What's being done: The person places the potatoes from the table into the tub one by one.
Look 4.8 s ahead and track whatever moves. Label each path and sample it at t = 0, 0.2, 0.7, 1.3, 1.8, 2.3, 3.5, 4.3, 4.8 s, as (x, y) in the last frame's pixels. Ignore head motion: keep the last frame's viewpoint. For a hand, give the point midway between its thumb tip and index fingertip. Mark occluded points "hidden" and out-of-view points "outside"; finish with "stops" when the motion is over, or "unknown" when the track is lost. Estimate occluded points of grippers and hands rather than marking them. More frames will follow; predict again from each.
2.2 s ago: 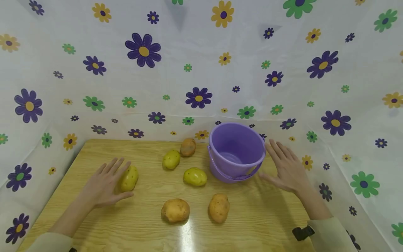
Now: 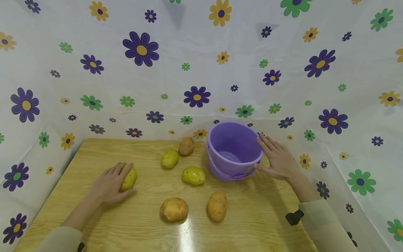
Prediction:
yellow-green potato: (128, 178) (128, 178) (129, 178) (132, 178) (139, 177) (149, 173) (177, 163) (196, 155) (210, 149)
left hand: (137, 174) (137, 174) (138, 174) (141, 175) (147, 174) (157, 170) (184, 161) (204, 152) (216, 149)

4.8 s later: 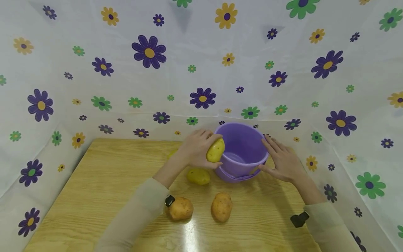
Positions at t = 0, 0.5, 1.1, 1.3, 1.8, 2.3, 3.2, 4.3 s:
yellow-green potato: (215, 150) (227, 147) (238, 143) (238, 142) (234, 144) (233, 148) (241, 158) (241, 158)
left hand: (221, 149) (232, 147) (243, 144) (243, 142) (238, 143) (240, 142) (236, 145) (221, 160)

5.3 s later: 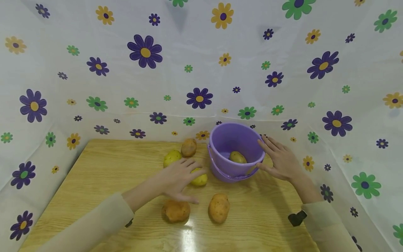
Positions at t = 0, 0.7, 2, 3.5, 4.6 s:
orange-brown potato: (176, 211) (176, 211) (179, 212) (183, 205) (199, 191)
left hand: (205, 183) (197, 200) (190, 210) (190, 202) (205, 188)

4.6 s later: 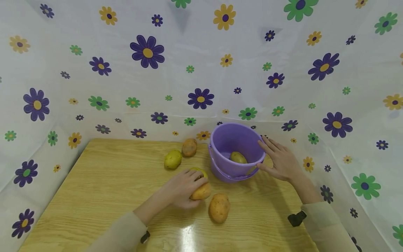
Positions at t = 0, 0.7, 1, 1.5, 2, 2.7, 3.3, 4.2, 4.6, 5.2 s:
orange-brown potato: (200, 191) (213, 181) (218, 177) (224, 169) (230, 160) (235, 150) (236, 145) (238, 147) (237, 154) hidden
left hand: (206, 188) (219, 178) (224, 174) (229, 168) (235, 159) (239, 149) (240, 145) (242, 147) stops

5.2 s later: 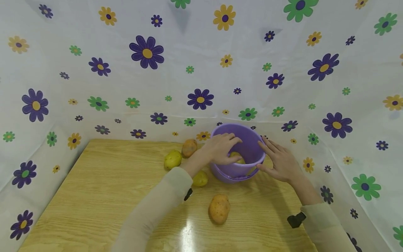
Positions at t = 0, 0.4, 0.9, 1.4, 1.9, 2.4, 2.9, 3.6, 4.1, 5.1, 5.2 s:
left hand: (241, 150) (240, 152) (242, 157) (239, 165) (236, 172) (232, 183) (229, 194) (228, 205) (229, 209) (226, 211) (225, 211)

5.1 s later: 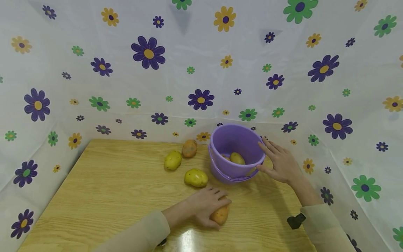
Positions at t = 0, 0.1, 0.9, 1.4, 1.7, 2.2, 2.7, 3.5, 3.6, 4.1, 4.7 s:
orange-brown potato: (220, 211) (220, 211) (220, 212) (224, 208) (226, 204) (230, 198) (236, 188) (241, 172) (241, 170) (245, 161) (244, 152)
left hand: (226, 212) (226, 212) (226, 210) (229, 206) (231, 202) (236, 197) (242, 188) (248, 172) (248, 170) (251, 161) (250, 152)

